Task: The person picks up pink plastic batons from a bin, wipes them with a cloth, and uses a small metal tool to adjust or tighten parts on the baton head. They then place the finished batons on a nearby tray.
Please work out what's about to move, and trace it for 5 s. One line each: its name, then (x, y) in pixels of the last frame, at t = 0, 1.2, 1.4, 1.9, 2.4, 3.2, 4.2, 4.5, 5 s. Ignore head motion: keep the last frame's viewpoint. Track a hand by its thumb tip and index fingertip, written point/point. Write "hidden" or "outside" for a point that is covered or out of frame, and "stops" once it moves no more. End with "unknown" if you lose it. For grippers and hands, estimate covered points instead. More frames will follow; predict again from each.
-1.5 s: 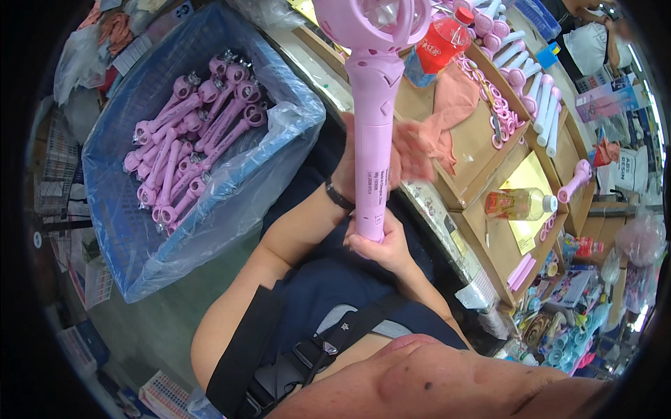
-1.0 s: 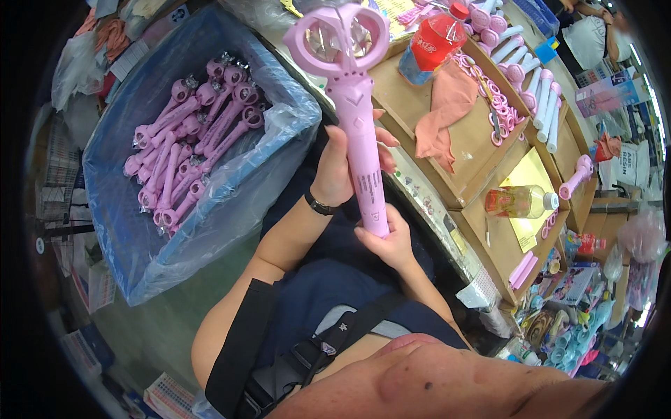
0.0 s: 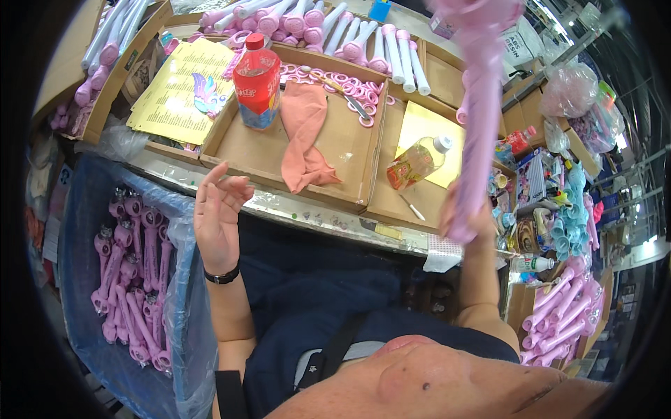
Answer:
pink crown-topped baton: (480, 115) (438, 72) stops
pink crown-topped baton: (130, 325) (130, 325) (130, 325) (130, 325) (139, 327) (270, 205) (311, 194) (323, 179) (314, 185)
salmon wiping cloth: (304, 136) (304, 136) (304, 136) (304, 136) (304, 136) (304, 136) (314, 143) (310, 157) (306, 162)
left hand: (207, 187)/(223, 162) (198, 297)/(193, 300) (233, 305)/(235, 308) (198, 322)/(189, 315) (149, 335)/(140, 330) (270, 293)/(252, 268) (318, 261)/(301, 235) (310, 260)/(294, 231) (316, 261)/(300, 232)
right hand: (458, 213)/(443, 186) (457, 114)/(458, 110) (460, 119)/(461, 114) (466, 123)/(465, 117) (461, 137)/(459, 128) (260, 183)/(259, 167) (300, 155)/(308, 133) (324, 147)/(323, 139) (297, 168)/(327, 133)

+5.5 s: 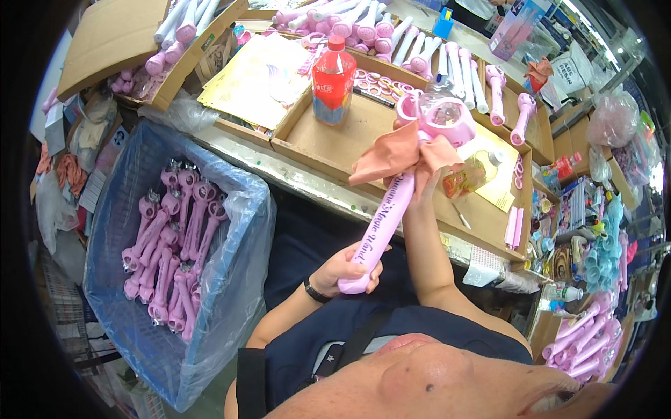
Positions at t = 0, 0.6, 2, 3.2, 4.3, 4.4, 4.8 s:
pink crown-topped baton: (398, 194) (384, 197) (259, 210) (321, 249) (315, 242) (318, 246) (320, 246)
salmon wiping cloth: (401, 155) (382, 166) (348, 247) (309, 168) (365, 190) (369, 185) (372, 189)
left hand: (369, 270)/(388, 248) (349, 251)/(363, 248) (236, 189)/(245, 172) (329, 254)/(327, 222) (320, 223)/(293, 190) (310, 229)/(301, 197) (316, 225)/(307, 199)
right hand: (434, 148)/(409, 132) (399, 160)/(382, 154) (356, 232)/(345, 226) (360, 202)/(336, 192) (364, 183)/(342, 187) (367, 177)/(341, 178) (365, 173)/(343, 187)

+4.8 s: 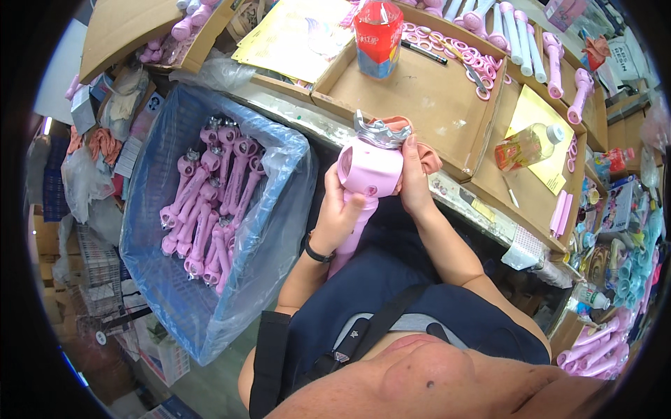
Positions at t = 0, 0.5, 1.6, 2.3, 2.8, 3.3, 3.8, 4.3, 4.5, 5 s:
pink crown-topped baton: (361, 207) (348, 215) (312, 180) (286, 158) (289, 163) (286, 167) (291, 168) (294, 169) (320, 140) (432, 138)
salmon wiping cloth: (419, 152) (406, 177) (419, 142) (448, 94) stops
left hand: (354, 188)/(348, 158) (303, 179)/(373, 185) (274, 158)/(317, 135) (216, 135)/(250, 113) (221, 149)/(253, 115) (227, 146)/(261, 127) (237, 139)/(267, 128) (239, 146)/(272, 129) (338, 183)/(339, 139) (423, 215)/(424, 182)
right hand: (413, 134)/(388, 147) (414, 158)/(380, 152) (385, 177)/(386, 159) (373, 245)/(376, 201) (411, 202)/(359, 224) (395, 208)/(370, 213) (392, 209)/(367, 218) (375, 241)/(367, 222) (375, 245)/(369, 220) (466, 209)/(472, 200)

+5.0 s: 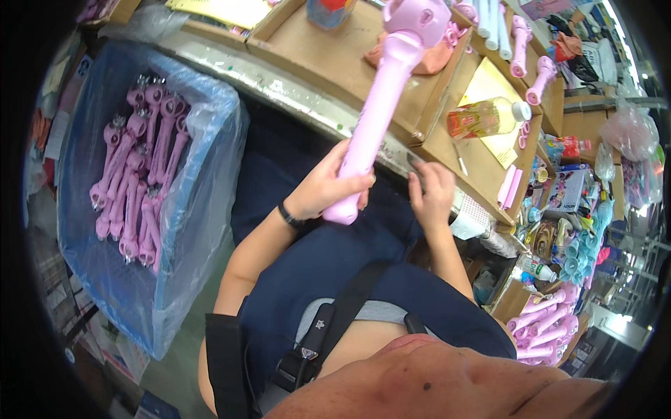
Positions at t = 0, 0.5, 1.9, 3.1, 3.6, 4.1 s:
pink crown-topped baton: (384, 96) (387, 110) (390, 110) (389, 111) (388, 112) (381, 113)
small flat metal blade: (414, 160) (415, 204) (386, 191) (367, 183) (370, 177) (427, 170)
left hand: (369, 181)/(370, 144) (376, 135)/(390, 137) (375, 133)/(391, 138) (354, 137)/(381, 148) (346, 136)/(382, 155) (337, 147)/(367, 148)
right hand: (413, 175)/(420, 166) (419, 210)/(429, 204) (393, 199)/(400, 196) (384, 187)/(389, 184) (381, 180)/(390, 176) (426, 172)/(433, 170)

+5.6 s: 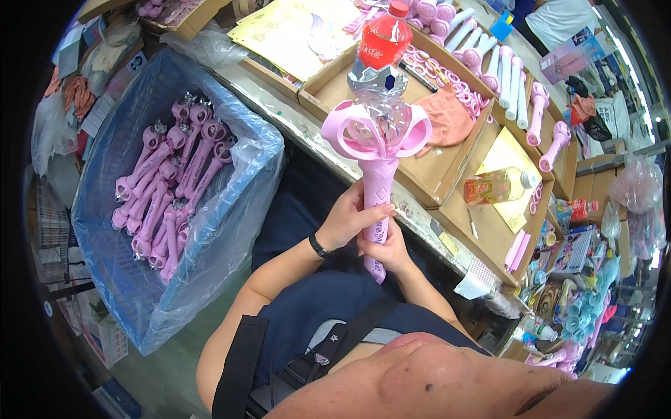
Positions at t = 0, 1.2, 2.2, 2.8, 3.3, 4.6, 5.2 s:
pink crown-topped baton: (377, 183) (356, 196) (378, 190) (366, 177) (357, 181) (345, 206) (350, 209)
thin white-handled metal tool: (472, 224) (472, 224) (472, 224) (472, 224) (472, 224) (398, 201) (397, 202)
left hand: (387, 208)/(387, 184) (314, 164)/(321, 133) (337, 140)/(323, 109) (350, 147)/(322, 111) (304, 163)/(351, 130) (338, 143)/(376, 163) (361, 166)/(368, 166)
right hand: (359, 243)/(363, 229) (357, 251)/(357, 223) (384, 244)/(365, 224) (367, 233)/(385, 198) (358, 238)/(377, 205) (408, 206)/(412, 200) (395, 205)/(401, 201)

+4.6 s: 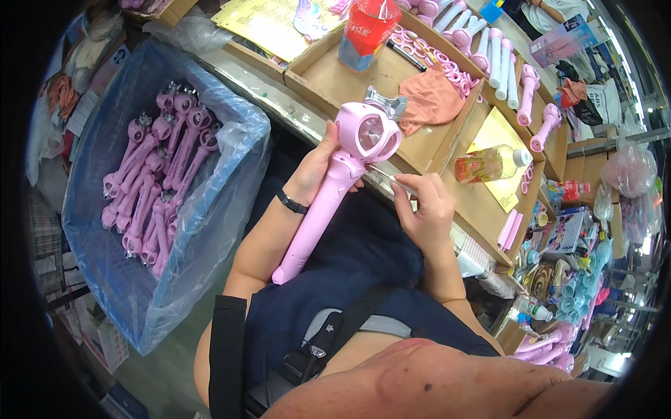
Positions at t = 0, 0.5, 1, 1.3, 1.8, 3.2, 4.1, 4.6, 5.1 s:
pink crown-topped baton: (335, 186) (341, 189) (341, 188) (340, 189) (342, 189) (340, 192) (339, 193) (339, 194) (338, 201)
left hand: (327, 122)/(366, 142) (351, 144)/(358, 144) (355, 155)/(352, 140) (358, 159)/(351, 138) (361, 161)/(353, 138) (355, 157)/(355, 145) (342, 141)/(358, 152) (344, 144)/(359, 152) (372, 175)/(360, 136)
right hand: (399, 184)/(404, 178) (387, 183)/(393, 179) (386, 180)/(389, 175) (389, 178)/(388, 176) (390, 184)/(391, 180) (387, 184)/(393, 180) (394, 187)/(401, 184) (393, 189)/(401, 185) (393, 189)/(394, 189)

